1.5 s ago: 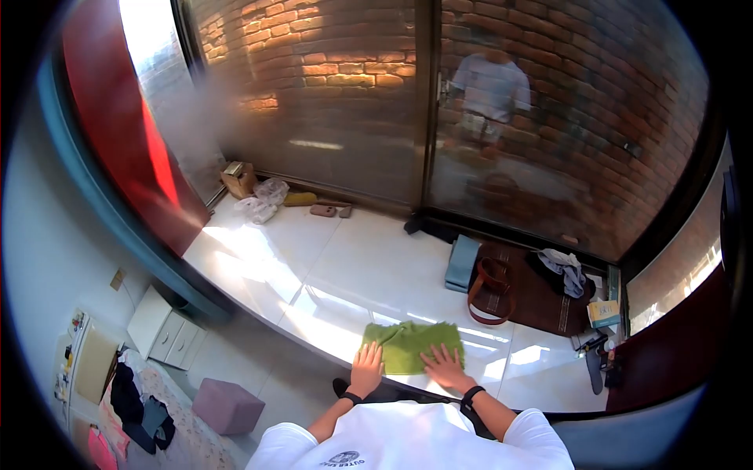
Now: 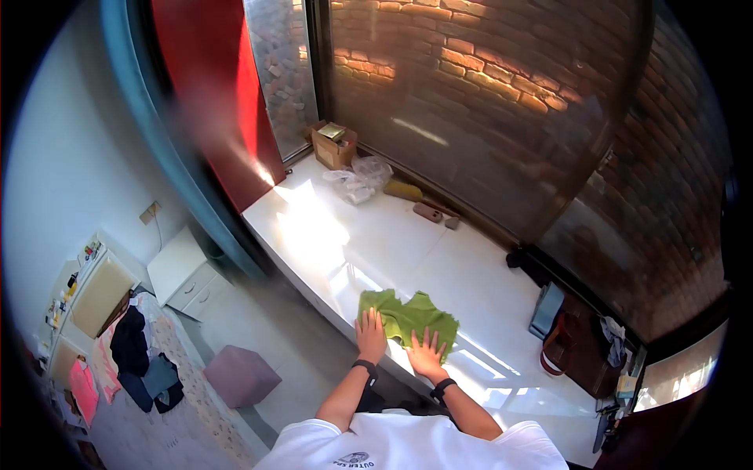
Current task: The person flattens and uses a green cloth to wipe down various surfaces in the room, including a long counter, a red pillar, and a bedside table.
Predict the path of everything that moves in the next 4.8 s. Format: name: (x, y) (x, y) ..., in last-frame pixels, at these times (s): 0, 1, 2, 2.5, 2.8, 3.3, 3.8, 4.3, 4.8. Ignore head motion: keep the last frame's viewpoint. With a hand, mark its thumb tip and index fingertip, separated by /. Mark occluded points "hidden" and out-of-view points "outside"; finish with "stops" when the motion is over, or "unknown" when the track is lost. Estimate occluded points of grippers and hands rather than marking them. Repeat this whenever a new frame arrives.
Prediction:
green cloth: (408, 320) (338, 275) (313, 202) (314, 194) (303, 201) (310, 223) (327, 225) (294, 195) (294, 189)
left hand: (383, 328)/(378, 312) (320, 284)/(317, 266) (305, 208)/(303, 195) (306, 203)/(308, 187) (291, 211)/(299, 197) (292, 233)/(294, 215) (305, 231)/(310, 219) (277, 207)/(283, 196) (281, 205)/(284, 195)
right hand: (405, 349)/(414, 331) (344, 309)/(342, 293) (304, 221)/(313, 210) (299, 204)/(314, 197) (283, 211)/(297, 209) (306, 242)/(314, 232) (314, 242)/(330, 237) (274, 199)/(286, 200) (273, 190)/(285, 191)

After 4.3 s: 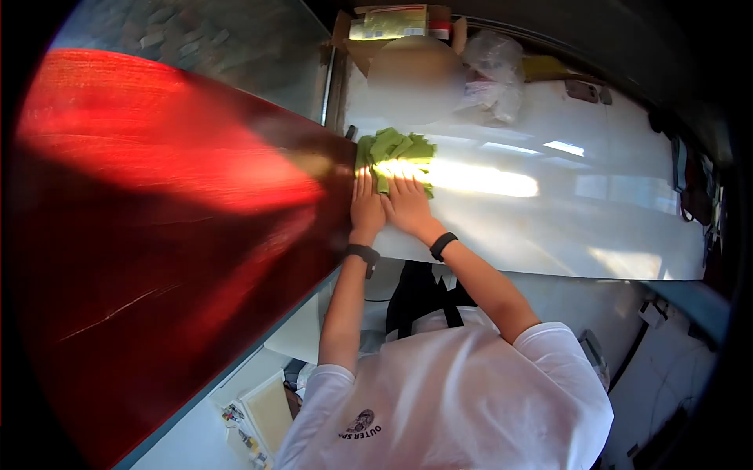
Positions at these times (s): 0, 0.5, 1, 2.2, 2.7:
green cloth: (394, 161) (389, 154) (464, 206) (237, 353) (232, 318)
left hand: (384, 196)/(373, 172) (389, 191)/(374, 170) (435, 240)/(420, 216) (312, 418)/(266, 420) (276, 348)/(238, 346)
right hand: (382, 197)/(392, 178) (373, 189)/(383, 170) (482, 243)/(478, 221) (321, 315)/(275, 296) (271, 310)/(245, 300)

